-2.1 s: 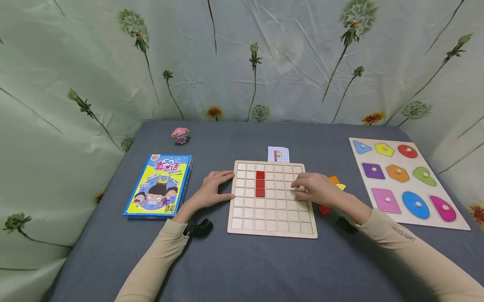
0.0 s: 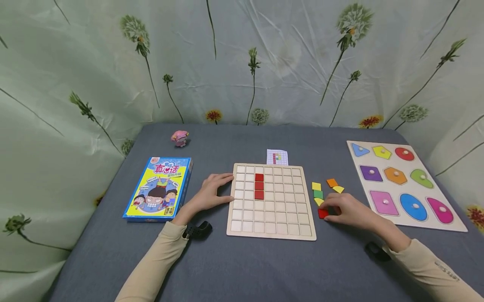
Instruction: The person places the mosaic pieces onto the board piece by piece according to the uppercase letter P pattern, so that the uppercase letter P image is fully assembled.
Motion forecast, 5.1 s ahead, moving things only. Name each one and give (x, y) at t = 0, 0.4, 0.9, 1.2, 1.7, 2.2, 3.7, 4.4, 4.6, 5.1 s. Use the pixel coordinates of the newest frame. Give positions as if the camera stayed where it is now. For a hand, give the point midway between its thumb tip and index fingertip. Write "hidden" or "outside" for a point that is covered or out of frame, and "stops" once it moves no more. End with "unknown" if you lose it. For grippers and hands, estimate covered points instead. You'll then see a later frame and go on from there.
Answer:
red square tile: (323, 214) (321, 212) (312, 209) (306, 209) (297, 206) (287, 205) (270, 203) (264, 205) (262, 205) (259, 204)
right hand: (320, 216) (318, 215) (309, 213) (303, 212) (293, 210) (284, 209) (266, 206) (261, 208) (260, 207) (256, 207)

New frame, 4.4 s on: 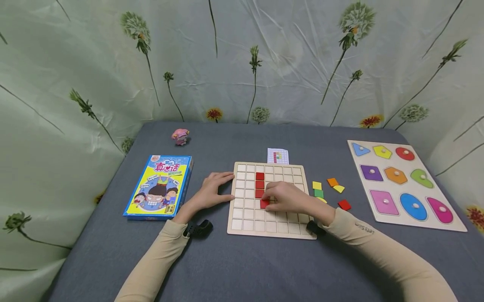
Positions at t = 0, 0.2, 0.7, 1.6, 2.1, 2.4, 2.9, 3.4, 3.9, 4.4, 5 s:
right hand: (262, 207) (260, 206) (257, 206) (281, 201) (297, 199) (305, 200) (319, 200) (331, 202) (339, 205) stops

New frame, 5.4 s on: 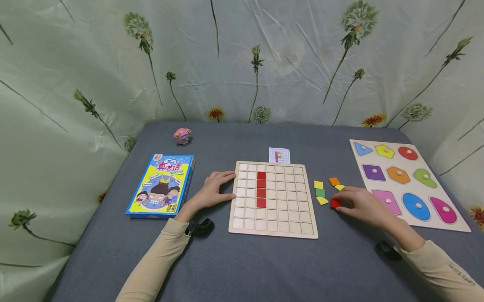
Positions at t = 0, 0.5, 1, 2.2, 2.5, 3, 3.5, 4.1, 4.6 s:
red square tile: (336, 204) (326, 204) (317, 205) (295, 207) (291, 209) (284, 210) (278, 212) (272, 214) (267, 213)
right hand: (334, 206) (325, 207) (316, 209) (292, 210) (288, 212) (281, 213) (274, 215) (268, 217) (264, 216)

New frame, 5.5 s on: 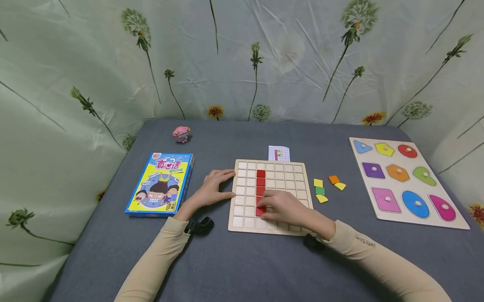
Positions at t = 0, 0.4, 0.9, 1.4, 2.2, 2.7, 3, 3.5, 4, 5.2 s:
right hand: (257, 215) (259, 211) (270, 204) (286, 198) (311, 189) (322, 185) (327, 182) stops

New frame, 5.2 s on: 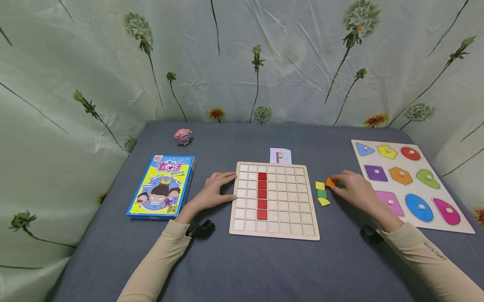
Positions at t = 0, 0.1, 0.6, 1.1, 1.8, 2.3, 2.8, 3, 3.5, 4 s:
orange square tile: (330, 183) (330, 183) (324, 180) (317, 180) (306, 175) (296, 175) (290, 175) (287, 175) (281, 176) (278, 177)
right hand: (331, 185) (330, 185) (325, 183) (317, 181) (305, 178) (295, 177) (289, 176) (286, 177) (280, 177) (277, 178)

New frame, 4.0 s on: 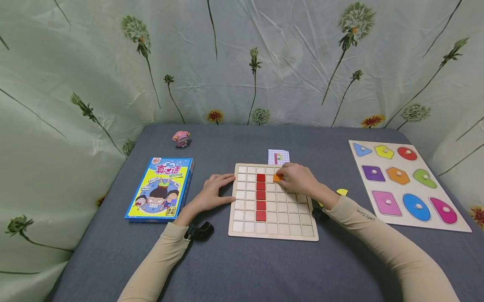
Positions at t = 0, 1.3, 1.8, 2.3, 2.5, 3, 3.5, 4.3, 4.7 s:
right hand: (275, 179) (269, 180) (276, 178) (289, 179) (293, 179) (301, 182) (311, 186) (318, 195) (320, 196)

